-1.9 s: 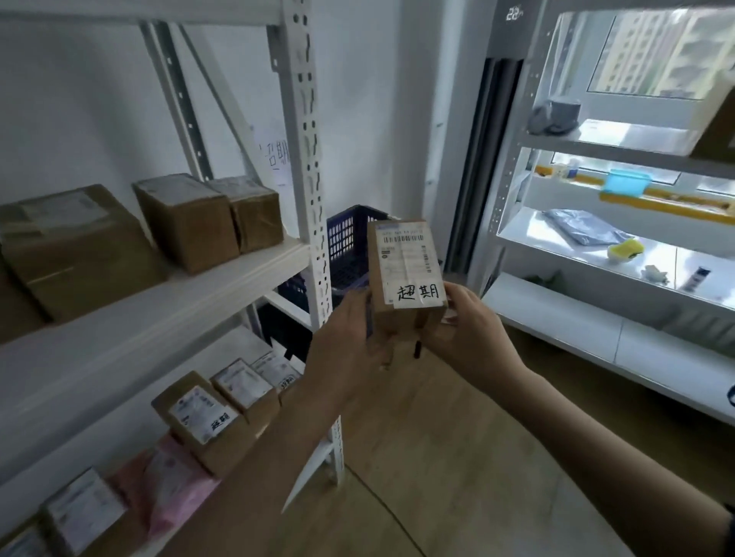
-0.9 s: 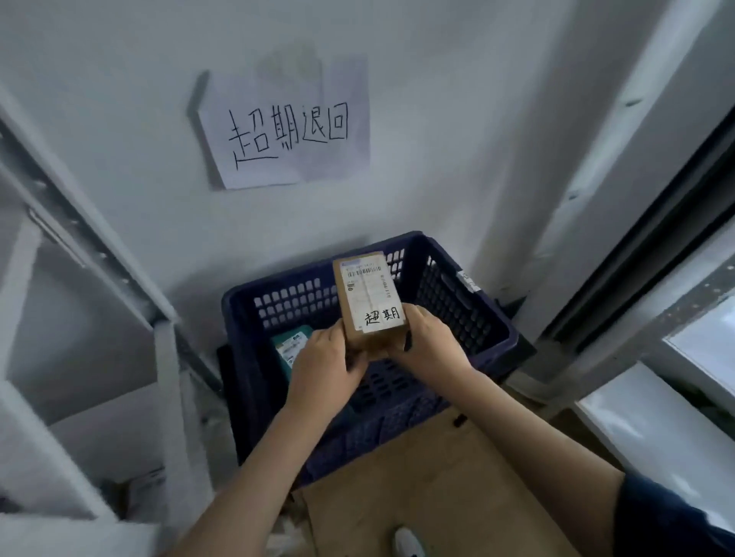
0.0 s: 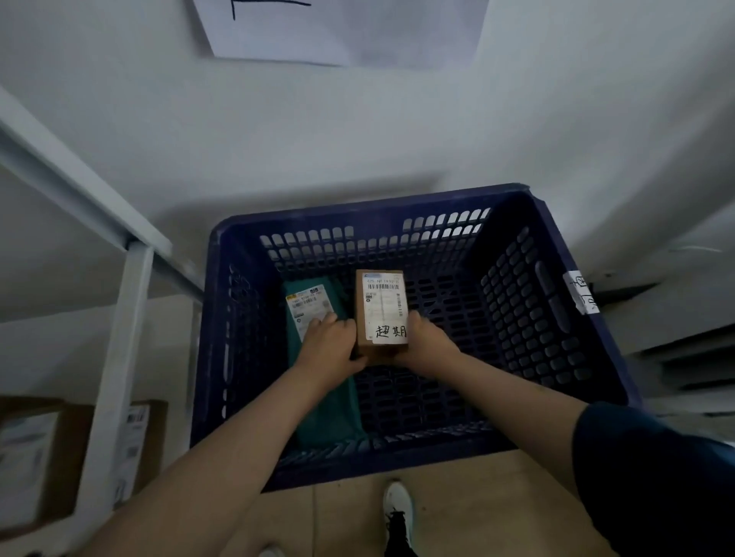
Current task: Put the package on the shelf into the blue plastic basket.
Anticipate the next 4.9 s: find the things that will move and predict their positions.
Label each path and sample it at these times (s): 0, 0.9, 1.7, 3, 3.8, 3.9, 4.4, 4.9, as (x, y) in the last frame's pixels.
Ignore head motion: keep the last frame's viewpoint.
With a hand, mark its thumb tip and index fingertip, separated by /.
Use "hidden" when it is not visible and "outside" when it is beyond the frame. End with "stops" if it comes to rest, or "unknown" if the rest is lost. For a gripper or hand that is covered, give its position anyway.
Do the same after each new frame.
small cardboard box with handwritten label: (381, 312) (350, 357) (350, 357) hidden hidden hidden hidden hidden
left hand: (368, 357)/(354, 338) outside unknown
right hand: (382, 356)/(404, 328) outside unknown

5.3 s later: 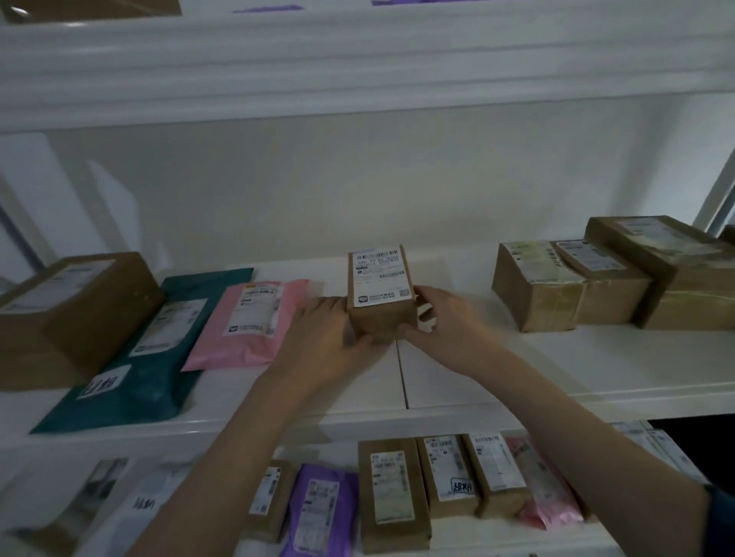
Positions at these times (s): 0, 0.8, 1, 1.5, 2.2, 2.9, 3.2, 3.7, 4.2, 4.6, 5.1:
small cardboard box with printed label: (381, 289) (473, 284) stops
pink mailer bag: (247, 323) (247, 323) (247, 323) (251, 319) (317, 289) (333, 254) (343, 313) (380, 301) (368, 296) stops
left hand: (376, 333)/(371, 305) (376, 332)/(370, 303) (286, 331)/(282, 298) (230, 353)/(202, 364) (307, 324)/(292, 306) (315, 319)/(287, 284) (331, 344)/(311, 325) (355, 336)/(338, 325) (240, 367)/(245, 338) (72, 396)/(80, 369) (104, 401)/(110, 392)
right hand: (399, 324)/(402, 291) (468, 310)/(480, 275) (377, 315)/(376, 295) (263, 334)/(304, 346) (323, 324)/(335, 313) (343, 323)/(359, 276) (358, 344)/(365, 315) (425, 346)/(433, 302) (303, 356)/(318, 310) (150, 370)/(197, 334) (152, 369)/(216, 365)

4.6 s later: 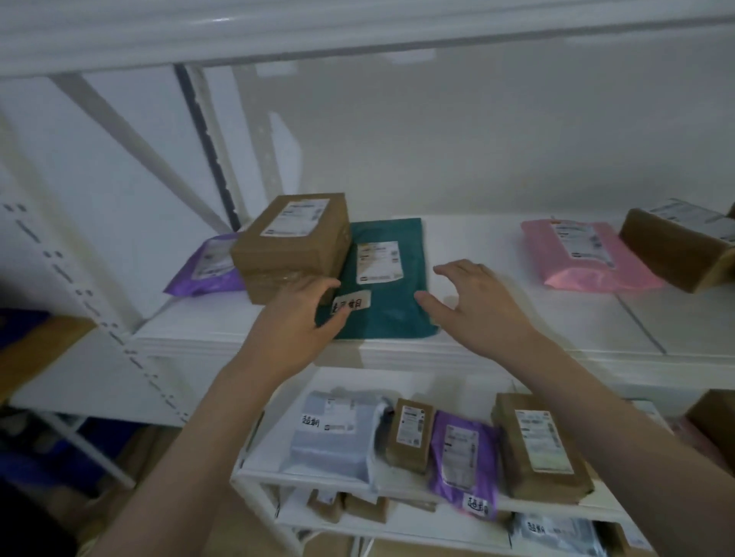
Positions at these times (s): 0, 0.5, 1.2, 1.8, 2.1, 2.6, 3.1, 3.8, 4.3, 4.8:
large teal mailer bag: (381, 277) (381, 277) (448, 267) (450, 259) (471, 208) (483, 183) outside outside outside outside
left hand: (348, 308)/(342, 288) (373, 316)/(346, 313) (430, 295)/(407, 306) (453, 271)/(432, 258) (472, 285)/(435, 225) (478, 288)/(438, 216) (726, 353)/(694, 247) outside outside outside
right hand: (419, 292)/(435, 267) (401, 294)/(429, 301) (485, 275)/(511, 303) (466, 270)/(474, 279) (493, 262)/(509, 219) (496, 285)/(529, 210) outside unknown

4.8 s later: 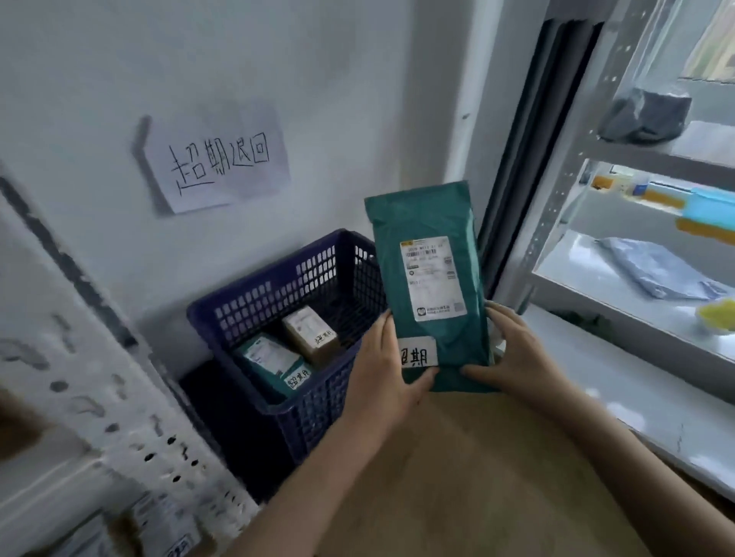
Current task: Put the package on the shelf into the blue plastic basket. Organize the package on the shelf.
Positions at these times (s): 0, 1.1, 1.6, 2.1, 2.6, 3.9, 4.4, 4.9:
large teal mailer bag: (432, 287) (352, 268) (360, 306) (362, 284) (362, 284) hidden hidden hidden
left hand: (439, 362)/(389, 305) (367, 300)/(349, 296) (369, 336)/(352, 329) (336, 305)/(317, 300) (296, 362)/(246, 379) unknown
right hand: (456, 371)/(471, 305) (390, 299)/(381, 282) (388, 326)/(371, 309) (358, 290)/(346, 273) (312, 326)/(275, 306) unknown

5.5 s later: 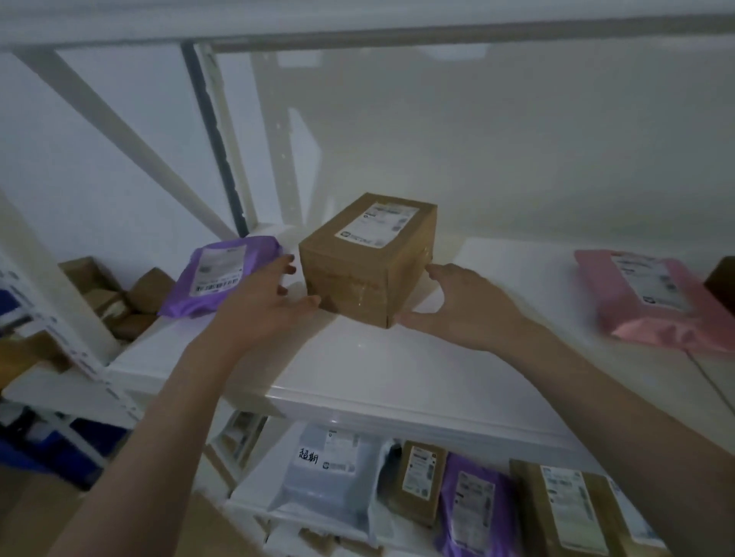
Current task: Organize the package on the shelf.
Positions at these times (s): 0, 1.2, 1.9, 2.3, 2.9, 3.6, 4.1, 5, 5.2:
large cardboard box: (370, 257) (446, 226) (653, 280) (672, 304) (555, 288) (572, 292) stops
purple mailer bag: (219, 273) (219, 273) (219, 273) (219, 273) (219, 273) (219, 273) (226, 258) (328, 250) (348, 260)
left hand: (324, 295)/(301, 259) (406, 323)/(395, 258) (673, 370)/(625, 288) (731, 405)/(662, 311) (512, 355)/(477, 296) (205, 309)/(166, 296) (226, 268)/(230, 261) (338, 320)/(317, 256) (356, 328)/(336, 269)
right hand: (393, 315)/(419, 263) (474, 323)/(505, 248) (728, 396)/outside outside (616, 364)/(661, 281) (284, 312)/(308, 274) (238, 294)/(270, 272) (346, 321)/(358, 283) (364, 329)/(376, 291)

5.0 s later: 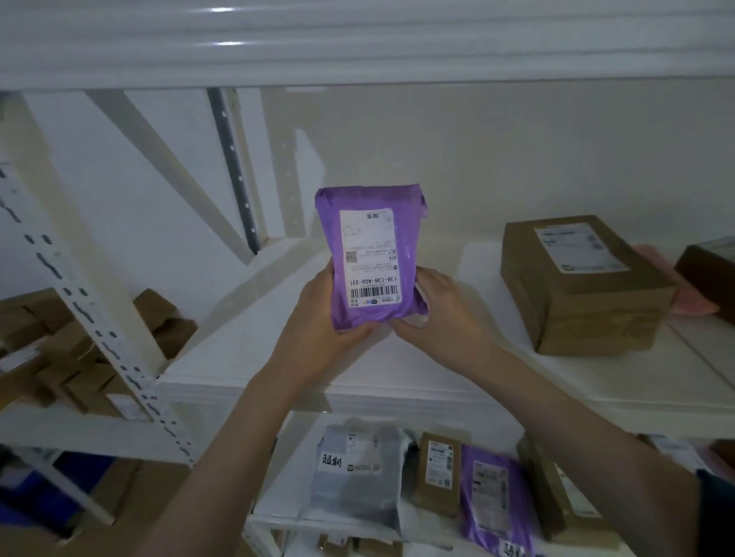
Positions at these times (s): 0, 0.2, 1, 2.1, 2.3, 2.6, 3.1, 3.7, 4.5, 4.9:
purple mailer bag: (371, 255) (388, 263) (421, 287) (449, 298) stops
gray mailer bag: (357, 472) (357, 472) (357, 472) (357, 472) (357, 472) (357, 472) (360, 470) (365, 448) (420, 465) outside
left hand: (387, 316)/(360, 261) (406, 322)/(380, 271) (430, 337)/(422, 293) (373, 525)/(373, 493) (368, 529)/(363, 499) (330, 539)/(325, 504) (329, 516)/(313, 471) (338, 507)/(326, 463) (382, 531)/(373, 480) outside
right hand: (388, 318)/(395, 284) (404, 325)/(411, 290) (433, 336)/(442, 311) (534, 556)/(526, 512) outside/(541, 519) (490, 554)/(490, 518) (389, 522)/(410, 494) (390, 509)/(403, 483) (456, 552)/(466, 518) outside

